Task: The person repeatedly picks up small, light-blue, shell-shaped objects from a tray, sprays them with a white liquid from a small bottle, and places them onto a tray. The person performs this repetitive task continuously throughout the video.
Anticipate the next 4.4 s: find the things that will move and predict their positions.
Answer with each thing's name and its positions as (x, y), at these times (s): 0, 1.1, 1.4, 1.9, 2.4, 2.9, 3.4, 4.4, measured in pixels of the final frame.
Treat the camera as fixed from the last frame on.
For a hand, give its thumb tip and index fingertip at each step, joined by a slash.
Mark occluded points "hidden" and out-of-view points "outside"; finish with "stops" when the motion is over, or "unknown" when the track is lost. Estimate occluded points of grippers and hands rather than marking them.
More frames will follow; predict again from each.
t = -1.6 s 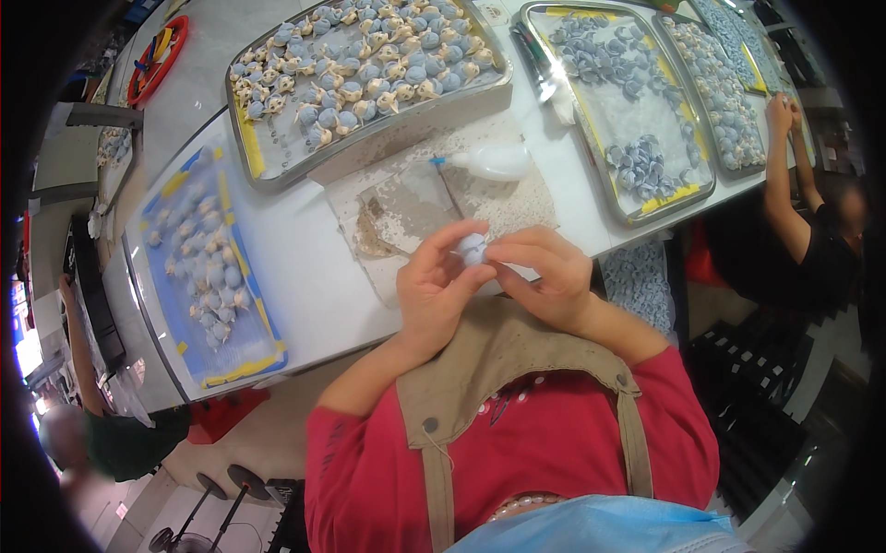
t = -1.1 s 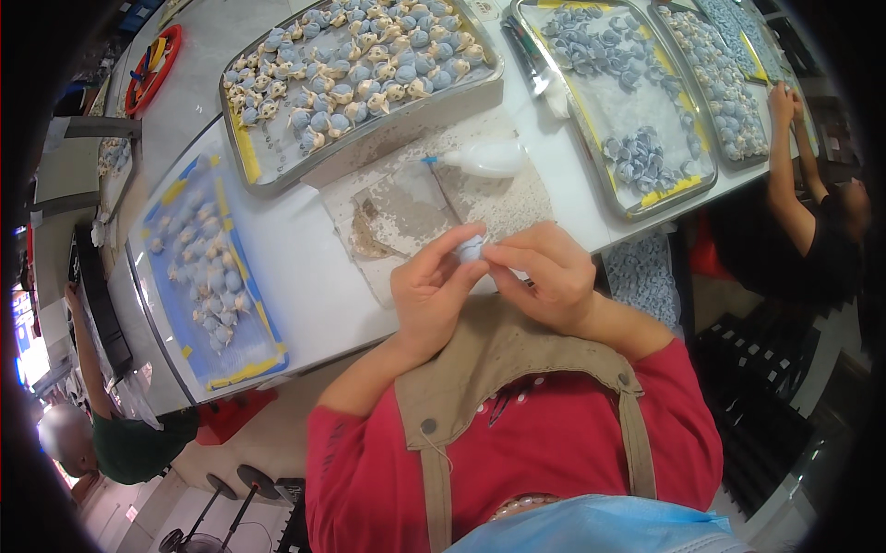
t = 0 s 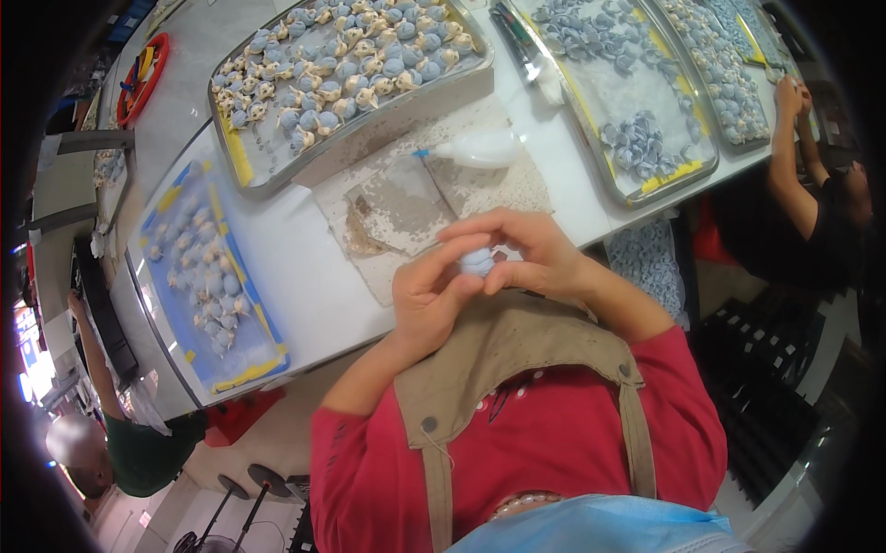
white glue bottle with blue nozzle: (479, 149) (479, 149) (479, 149) (479, 149) (479, 149) (483, 150) (550, 202) (545, 254)
small blue and cream figurine: (476, 261) (467, 266) (472, 266) (364, 242) hidden hidden hidden hidden
small blue and cream figurine: hidden hidden hidden hidden hidden (310, 186) (449, 240) (447, 252)
left hand: (477, 278)/(483, 243) (469, 285)/(469, 243) (486, 286)/(478, 244) (376, 251)/(361, 224) (276, 140)/(278, 120) (282, 191)/(295, 165) (459, 253)/(453, 218) (462, 266)/(448, 232)
right hand: (481, 288)/(457, 232) (486, 276)/(450, 226) (492, 272)/(457, 231) (494, 227)/(475, 197) (531, 169)/(520, 153) (503, 162)/(506, 126) (545, 208)/(556, 184) (525, 264)/(553, 232)

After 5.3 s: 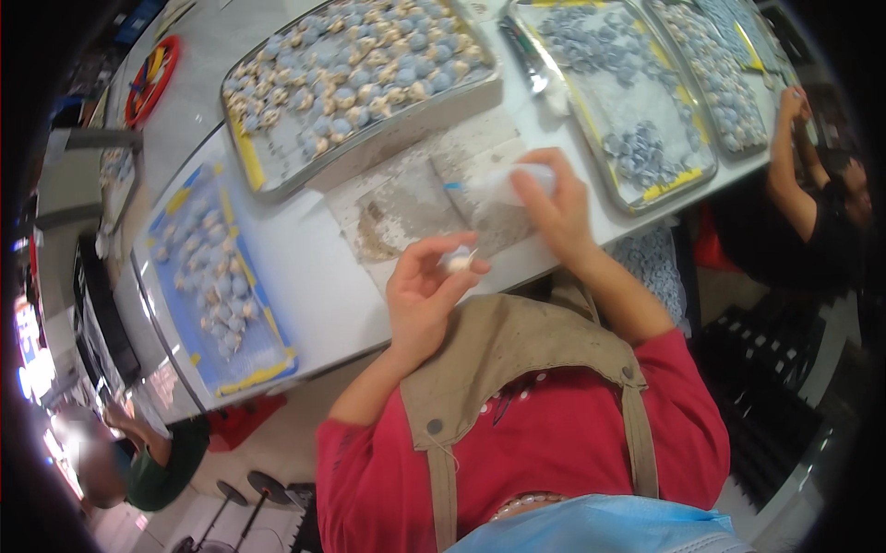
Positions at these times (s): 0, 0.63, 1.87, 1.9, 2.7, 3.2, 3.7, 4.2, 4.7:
white glue bottle with blue nozzle: (512, 184) (489, 166) stops
small blue and cream figurine: (458, 260) (474, 261) (472, 254) (473, 255) (502, 315) (469, 300) (295, 286) hidden hidden
light-blue shell-shaped piece: hidden (646, 79) (476, 248) (477, 250) hidden hidden hidden hidden hidden
left hand: (468, 275)/(453, 238) (480, 280)/(470, 243) (482, 270)/(470, 227) (483, 270)/(471, 227) (505, 337)/(504, 294) (475, 321)/(473, 285) (314, 289)/(294, 272) (303, 165)/(316, 149) (306, 190)/(299, 159)
right hand: (516, 181)/(525, 170) (637, 80)/(639, 66) (499, 263)/(495, 244) (499, 264)/(494, 246) (509, 334)/(484, 284) (479, 311)/(453, 274) (499, 207)/(489, 184) (532, 175)/(526, 164) (517, 174)/(520, 144)

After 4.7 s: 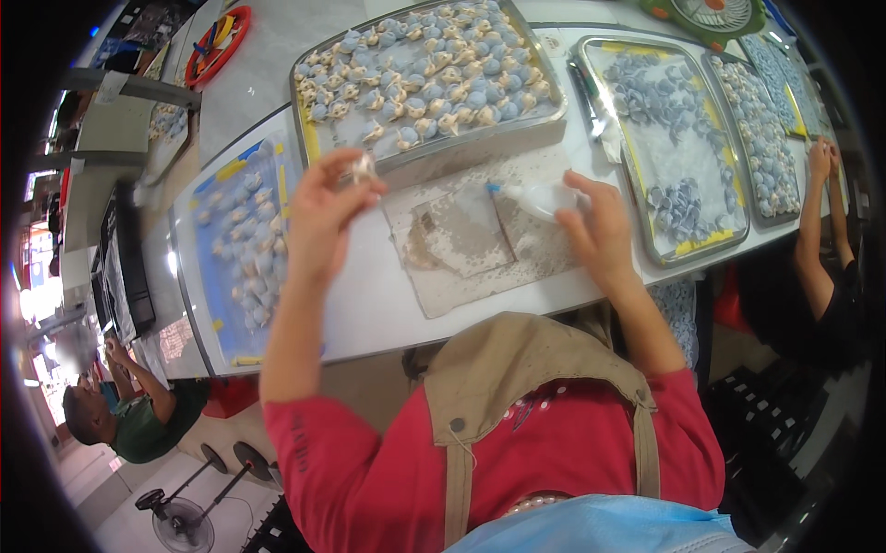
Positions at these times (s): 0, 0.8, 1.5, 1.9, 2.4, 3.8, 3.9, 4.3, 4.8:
white glue bottle with blue nozzle: (545, 200) (597, 280) (585, 284) (585, 282) (576, 222) (548, 197) stops
small blue and cream figurine: (360, 170) (493, 269) (495, 272) (498, 272) (489, 268) (526, 276) stops
left hand: (368, 188)/(365, 157) (504, 286)/(495, 249) (502, 288)/(494, 253) (503, 283)/(494, 253) (482, 276)/(484, 250) (528, 285)/(532, 255) (526, 288)/(531, 258) (520, 283)/(524, 250) (529, 290)/(530, 256)
right hand: (566, 211)/(574, 183) (581, 289)/(606, 262) (564, 290)/(593, 267) (566, 284)/(594, 265) (580, 214)/(584, 207) (550, 298)/(549, 284) (544, 300)/(547, 285) (544, 293)/(549, 275) (548, 290)/(545, 277)

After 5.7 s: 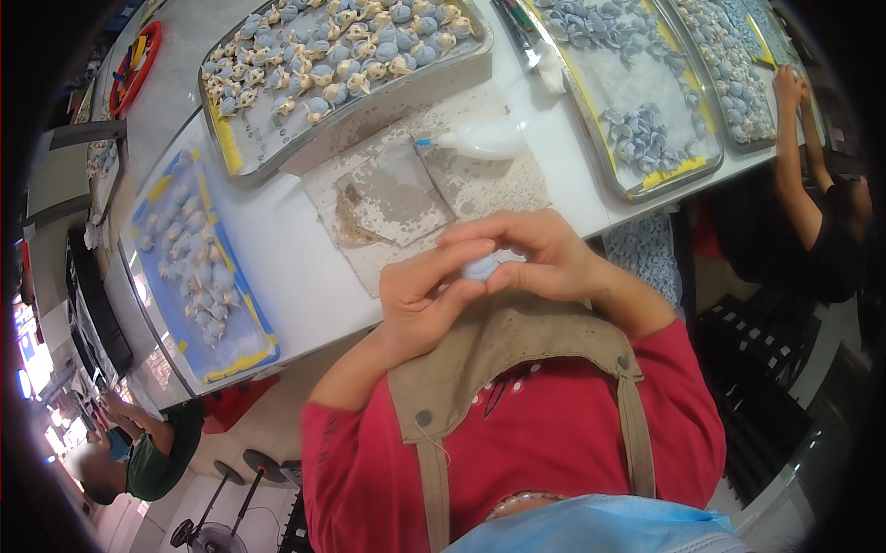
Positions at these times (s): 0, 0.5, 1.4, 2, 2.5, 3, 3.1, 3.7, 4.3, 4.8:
white glue bottle with blue nozzle: (486, 140) (486, 140) (486, 140) (493, 157) (563, 222) (532, 254) (528, 256) (536, 243) (544, 215) (480, 148)
small blue and cream figurine: hidden hidden hidden (430, 252) (437, 231) (439, 238) (438, 239) (440, 237) (430, 239) (442, 244)
left hand: (479, 287)/(481, 244) (491, 290)/(500, 257) (288, 114)/(293, 87) (406, 240)/(424, 217) (443, 243)/(437, 211) (446, 256)/(433, 218) (447, 255)/(434, 218) (446, 252)/(436, 217) (432, 248)/(428, 217) (438, 262)/(441, 218)
right hand: (487, 287)/(456, 236) (498, 292)/(471, 244) (518, 145)/(522, 118) (500, 172)/(511, 144) (555, 233)/(574, 196) (513, 259)/(548, 228) (508, 262)/(543, 229) (515, 248)/(550, 221) (524, 214)/(550, 193) (571, 146)/(573, 131)

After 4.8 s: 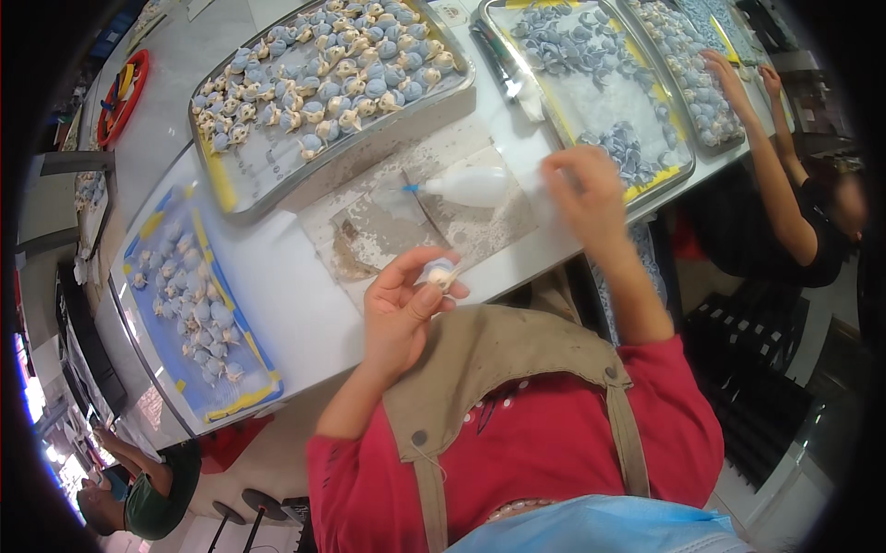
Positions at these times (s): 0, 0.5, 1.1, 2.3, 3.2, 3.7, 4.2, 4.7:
small blue and cream figurine: (439, 274) (463, 261) (444, 263) (447, 265) (463, 287) (462, 284) (451, 287) (256, 329)
light-blue shell-shaped piece: hidden (594, 119) (450, 255) (448, 260) hidden hidden hidden hidden
left hand: (437, 290)/(436, 249) (465, 274)/(458, 238) (458, 278)/(445, 233) (455, 278)/(443, 234) (462, 309)/(464, 262) (459, 309)/(463, 265) (467, 302)/(460, 270) (276, 318)/(256, 307)
right hand: (552, 171)/(554, 157) (584, 130)/(580, 116) (473, 268)/(471, 251) (473, 269)/(461, 234) (471, 303)/(444, 253) (471, 297)/(442, 255) (472, 288)/(438, 250) (497, 229)/(482, 205)

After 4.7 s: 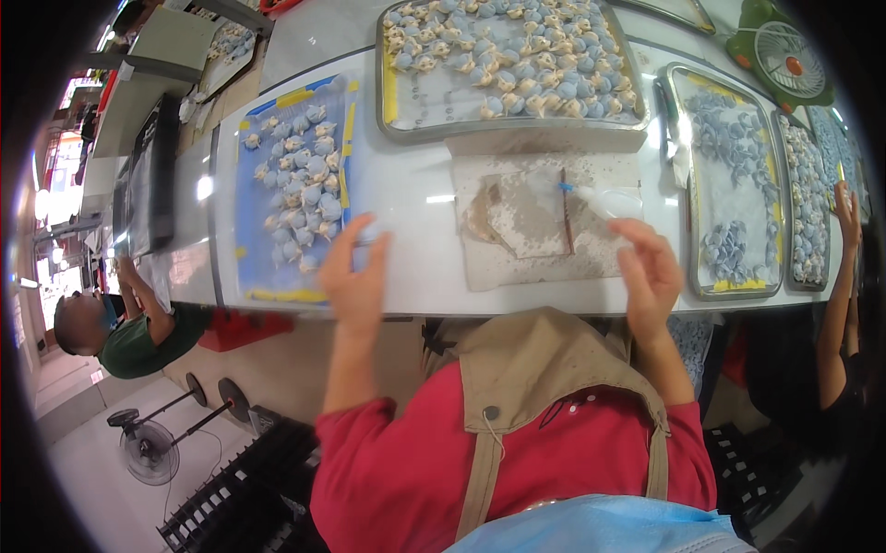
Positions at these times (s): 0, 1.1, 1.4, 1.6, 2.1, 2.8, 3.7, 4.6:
white glue bottle with blue nozzle: (612, 205) (611, 207) (639, 227) (658, 271) (645, 299) (647, 296) (639, 296) (608, 213)
small blue and cream figurine: (370, 235) (335, 264) stops
small blue and cream figurine: (490, 108) (502, 216) (558, 257) (559, 253) (554, 265) (556, 264) (552, 266) (559, 285)
left hand: (384, 238)/(372, 218) (476, 206)/(491, 191) (548, 261)/(552, 233) (558, 268)/(555, 232) (562, 282)/(559, 245) (561, 282)/(555, 248) (562, 285)/(556, 249) (558, 298)/(558, 263)
right hand: (620, 256)/(619, 230) (609, 224)/(629, 192) (627, 241)/(640, 224) (644, 278)/(664, 258) (617, 302)/(650, 283) (624, 296)/(653, 282) (614, 296)/(643, 281) (618, 218)/(628, 209)

